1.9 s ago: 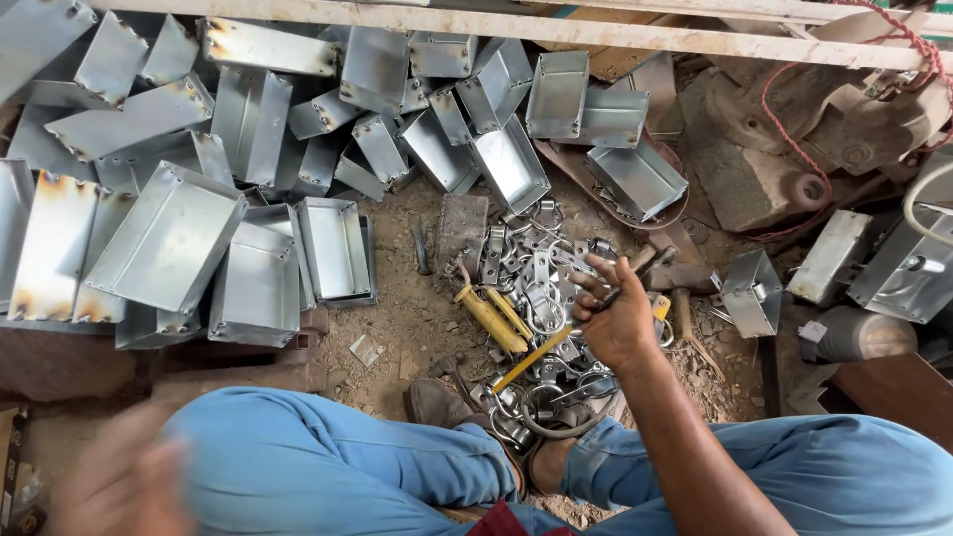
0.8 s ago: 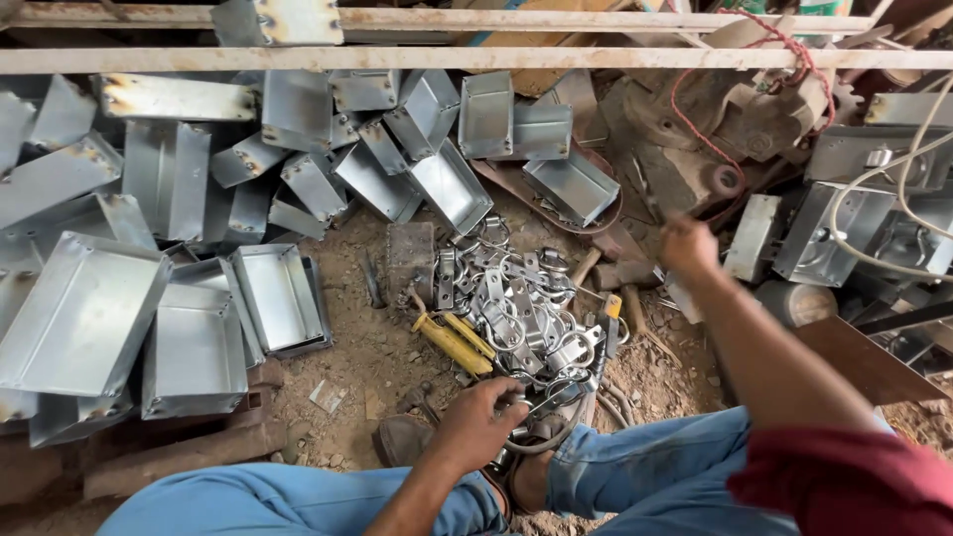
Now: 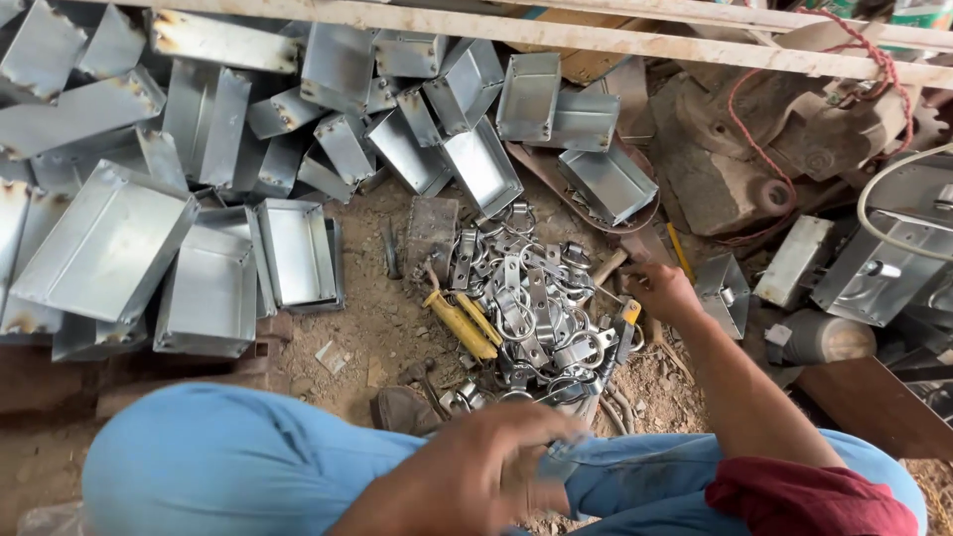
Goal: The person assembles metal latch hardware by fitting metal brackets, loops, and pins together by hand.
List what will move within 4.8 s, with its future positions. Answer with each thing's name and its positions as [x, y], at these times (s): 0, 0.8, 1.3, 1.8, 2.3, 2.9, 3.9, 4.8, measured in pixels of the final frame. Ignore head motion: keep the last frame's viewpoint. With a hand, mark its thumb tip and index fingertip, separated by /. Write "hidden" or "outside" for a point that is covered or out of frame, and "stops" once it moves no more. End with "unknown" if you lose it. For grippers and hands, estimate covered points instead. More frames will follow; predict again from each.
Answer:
left hand: [548, 487]/[567, 437] [491, 291]/[537, 225] [413, 366]/[445, 298] [364, 387]/[390, 308] [349, 382]/[360, 314] [267, 446]/[273, 364] [452, 320]/[444, 303] [438, 220]/[402, 210]
right hand: [627, 284]/[627, 270] [549, 281]/[547, 261] [545, 301]/[547, 286] [538, 336]/[539, 321] [516, 355]/[515, 345] [524, 359]/[523, 352] [522, 351]/[530, 332] [517, 337]/[522, 321]

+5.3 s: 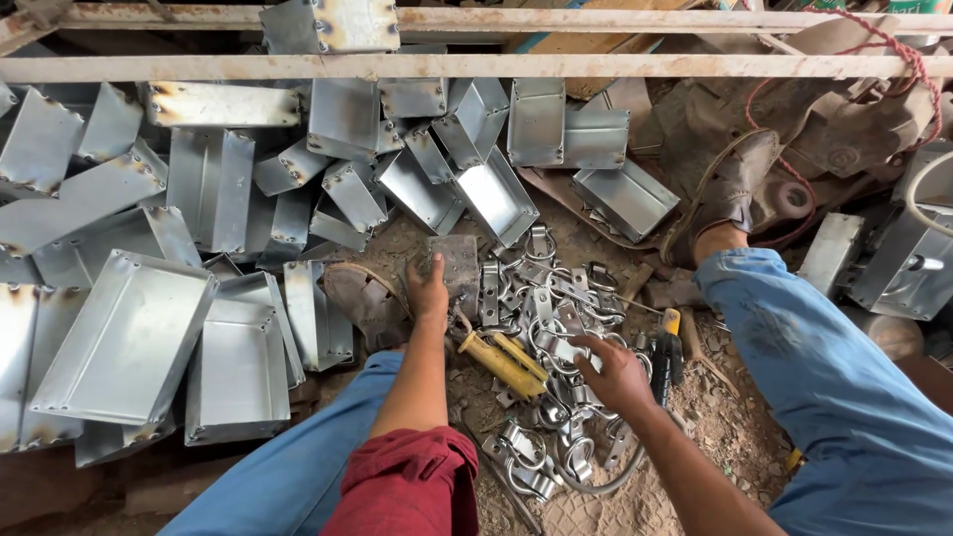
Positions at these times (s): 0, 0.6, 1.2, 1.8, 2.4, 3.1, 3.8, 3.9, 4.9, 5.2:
steel hasp latch with ring: hidden hidden hidden [549, 416] [536, 420] [536, 433] [551, 485] [553, 488] [516, 448] [514, 430]
left hand: [441, 254]/[419, 257] [455, 281]/[436, 260] [511, 465]/[498, 426] [554, 470]/[537, 365] [550, 434]/[530, 420] [549, 459]/[519, 421] outside/[537, 455] [548, 531]/[540, 464] [504, 434]/[503, 383] [471, 389]/[466, 341]
right hand: [572, 361]/[572, 342] [574, 372]/[576, 347] [577, 386]/[586, 373] [553, 377]/[555, 384] [554, 363]/[547, 404] [556, 386]/[545, 426] [562, 532]/[584, 509] [569, 529]/[581, 512] [539, 506]/[537, 497] [528, 488]/[519, 465]

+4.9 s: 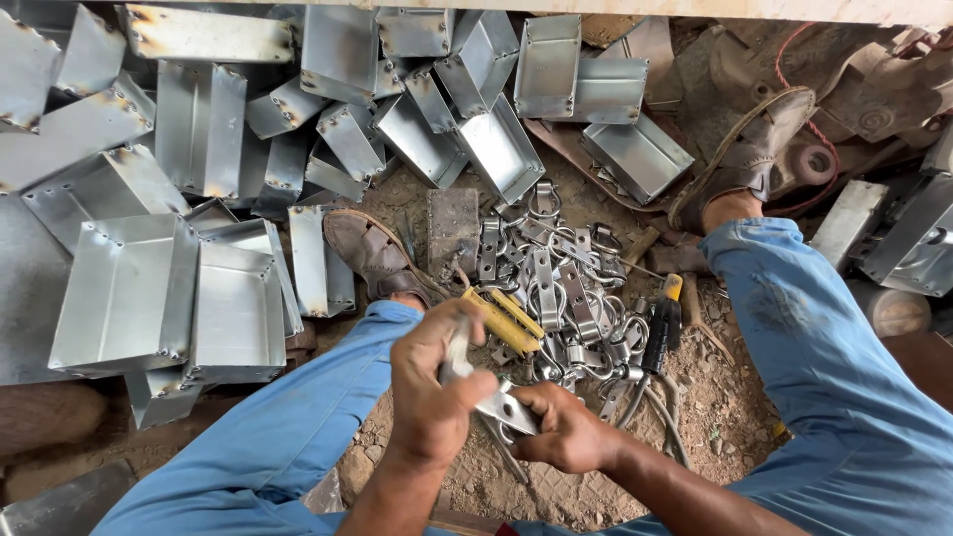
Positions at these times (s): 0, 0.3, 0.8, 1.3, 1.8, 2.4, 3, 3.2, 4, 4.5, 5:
steel hasp latch with ring: [482, 387] [481, 369] [488, 388] [474, 442] stops
steel hasp latch with ring: hidden hidden hidden hidden [540, 321] [512, 339] [525, 373] [557, 400] [579, 474] [590, 474] [588, 490]
left hand: [484, 380]/[486, 330] [452, 334]/[450, 287] [447, 314]/[435, 289] [481, 323]/[479, 300] [518, 332]/[514, 299] [533, 358]/[529, 335] [537, 393]/[521, 342] [559, 435]/[551, 364] outside/[580, 430] [599, 522]/[597, 434] [588, 495]/[570, 481]
right hand: [519, 453]/[518, 444] [509, 436]/[502, 414] [539, 413]/[539, 398] [534, 286]/[545, 239] [548, 305]/[545, 301] [545, 322]/[550, 316] [553, 380]/[543, 353] [573, 426]/[586, 401] [570, 488]/[568, 469] [575, 478]/[571, 466] [571, 483]/[580, 479]

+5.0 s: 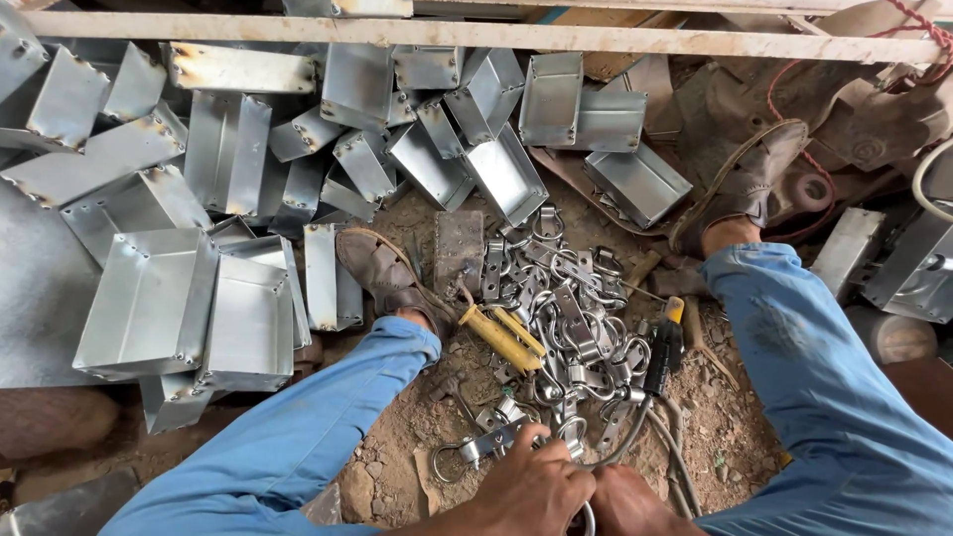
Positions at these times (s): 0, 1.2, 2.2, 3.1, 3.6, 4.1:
steel hasp latch with ring: [584, 506] [555, 342] [455, 463] stops
steel hasp latch with ring: hidden hidden hidden [545, 361] [549, 409] [552, 440]
left hand: [584, 511]/[566, 497] [529, 257]/[542, 291] [474, 362]/[465, 366] [581, 402]/[550, 347] [548, 452]/[543, 376] [554, 484]/[557, 408]
right hand: [570, 503]/[579, 500] [551, 428]/[556, 422] [551, 332]/[559, 287] [565, 315]/[550, 299] [570, 425]/[580, 412] [549, 446]/[560, 436]

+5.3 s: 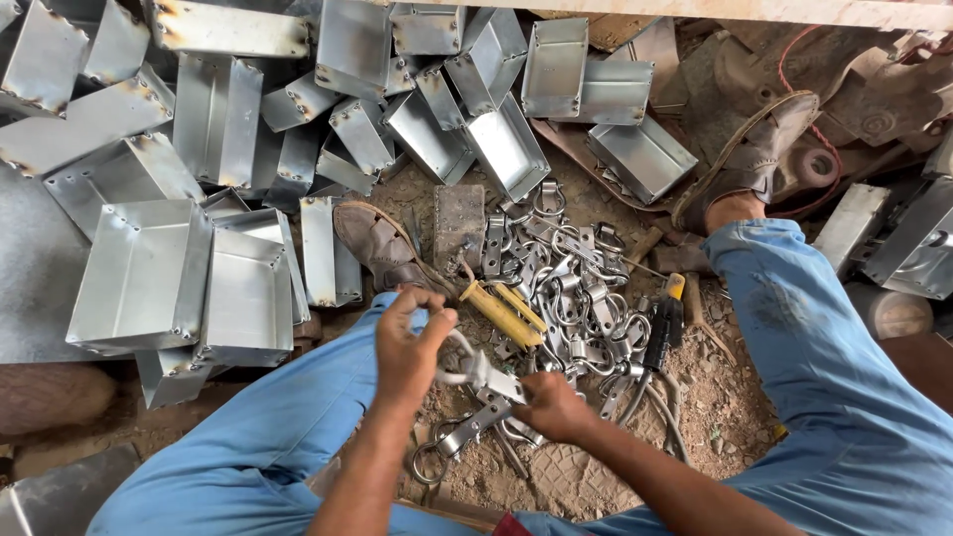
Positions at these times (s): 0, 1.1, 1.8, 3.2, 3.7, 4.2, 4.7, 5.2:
steel hasp latch with ring: [482, 375] [462, 426] hidden hidden hidden hidden hidden hidden
steel hasp latch with ring: hidden [536, 252] [488, 375] [473, 418] [436, 403] stops
steel hasp latch with ring: hidden hidden hidden [584, 344] [547, 332] [532, 334] [558, 343] [524, 372]
left hand: [452, 313]/[446, 316] [480, 350]/[476, 335] [512, 327]/[520, 345] [501, 391]/[493, 370] [523, 346]/[532, 363] [522, 357]/[508, 379] [552, 379]/[529, 343] [555, 385]/[538, 348]
right hand: [515, 414]/[515, 417] [544, 265]/[541, 253] [500, 371]/[495, 381] [591, 368]/[582, 329] [577, 322]/[571, 292] [545, 349]/[560, 317] [573, 336]/[549, 341] [541, 448]/[537, 388]

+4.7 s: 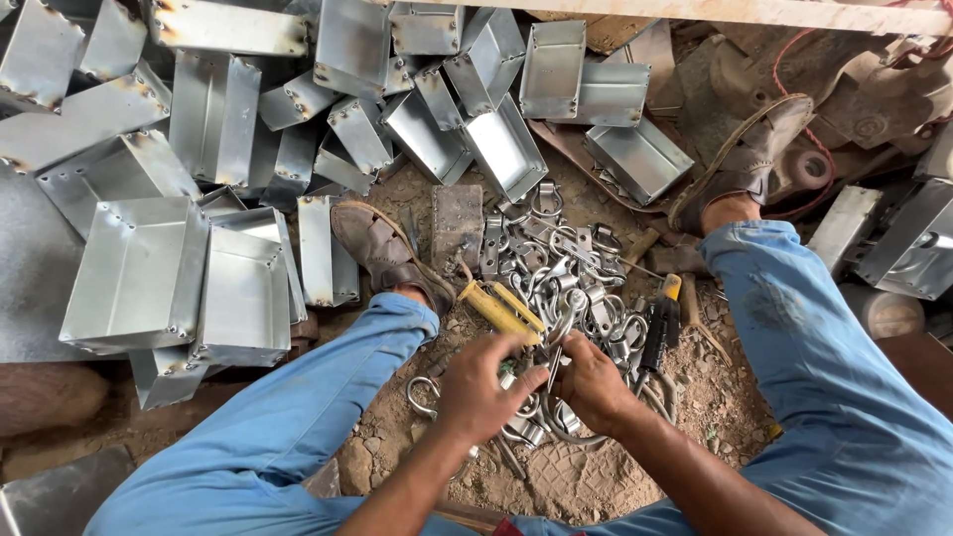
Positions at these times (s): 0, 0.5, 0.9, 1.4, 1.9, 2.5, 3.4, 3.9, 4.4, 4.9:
steel hasp latch with ring: [557, 345] [525, 374] [548, 392] [536, 429] [550, 407] [516, 435] [474, 426] [476, 432] stops
steel hasp latch with ring: hidden hidden hidden hidden hidden hidden [569, 370] [533, 331] [504, 323] [509, 349]
left hand: [551, 382]/[528, 346] [555, 387]/[537, 350] [580, 425]/[540, 371] [525, 479]/[505, 391] [545, 453]/[534, 387] [483, 446]/[497, 443] [479, 422]/[477, 392] [516, 326]/[523, 332] [533, 338]/[527, 344] [518, 355]/[472, 317]
right hand: [571, 339]/[547, 344] [541, 451]/[536, 391] [550, 467]/[544, 463] [594, 479]/[556, 422] [583, 403]/[605, 411] [556, 433]/[567, 435] [561, 381]/[573, 352] [558, 353]/[566, 358] [535, 375]/[531, 348] [555, 361]/[540, 342]

